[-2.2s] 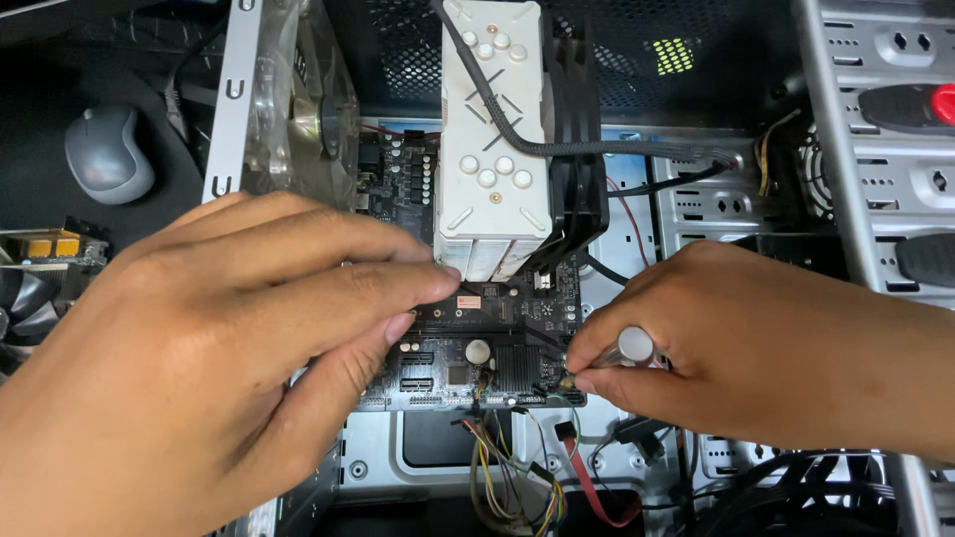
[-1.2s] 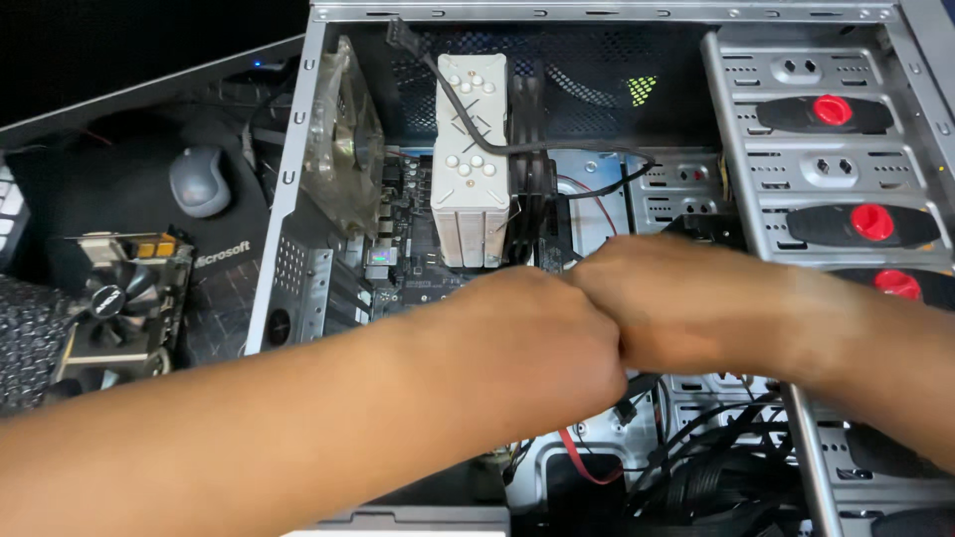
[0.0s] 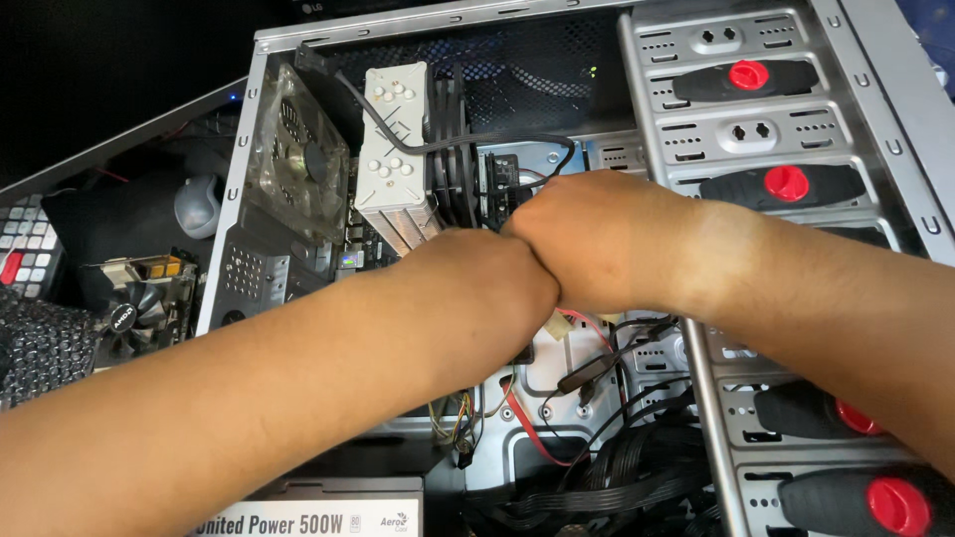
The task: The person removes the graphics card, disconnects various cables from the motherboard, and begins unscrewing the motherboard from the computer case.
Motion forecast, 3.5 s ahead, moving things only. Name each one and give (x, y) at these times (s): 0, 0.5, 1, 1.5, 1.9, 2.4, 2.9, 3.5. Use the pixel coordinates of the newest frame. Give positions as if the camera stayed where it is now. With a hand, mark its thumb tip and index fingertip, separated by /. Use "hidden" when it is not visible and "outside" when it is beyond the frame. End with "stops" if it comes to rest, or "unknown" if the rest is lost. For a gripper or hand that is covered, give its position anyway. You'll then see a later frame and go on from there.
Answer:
slim silver precision screwdriver: hidden hidden (451, 302) hidden hidden hidden (479, 306) (482, 281)
left hand: (486, 331)/(501, 348) (502, 306)/(470, 307) (465, 342)/(459, 286) (488, 360)/(451, 322) (508, 355)/(451, 317) (500, 329)/(456, 322) (493, 336)/(444, 313) (415, 340)/(401, 331)
right hand: (556, 280)/(554, 289) (510, 367)/(538, 318) (476, 344)/(513, 344) (489, 350)/(512, 345) (502, 340)/(530, 344) (498, 351)/(520, 346) (501, 338)/(518, 334) (477, 333)/(467, 335)

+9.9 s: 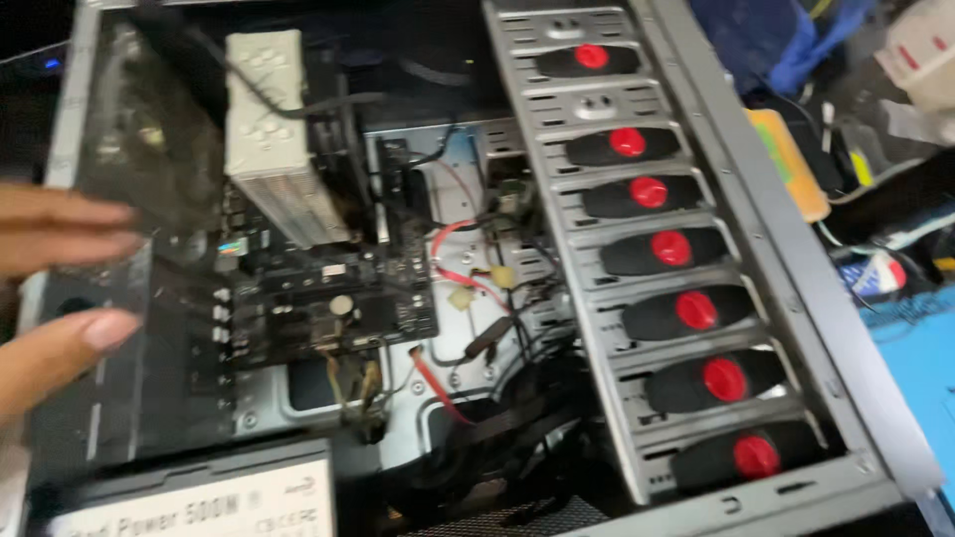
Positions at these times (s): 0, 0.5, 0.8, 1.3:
slim silver precision screwdriver: (826, 235) (533, 124) (513, 78) (446, 38)
left hand: (127, 320)/(146, 240) (148, 222)/(166, 188) (176, 218)/(194, 184) (191, 231)/(204, 201)

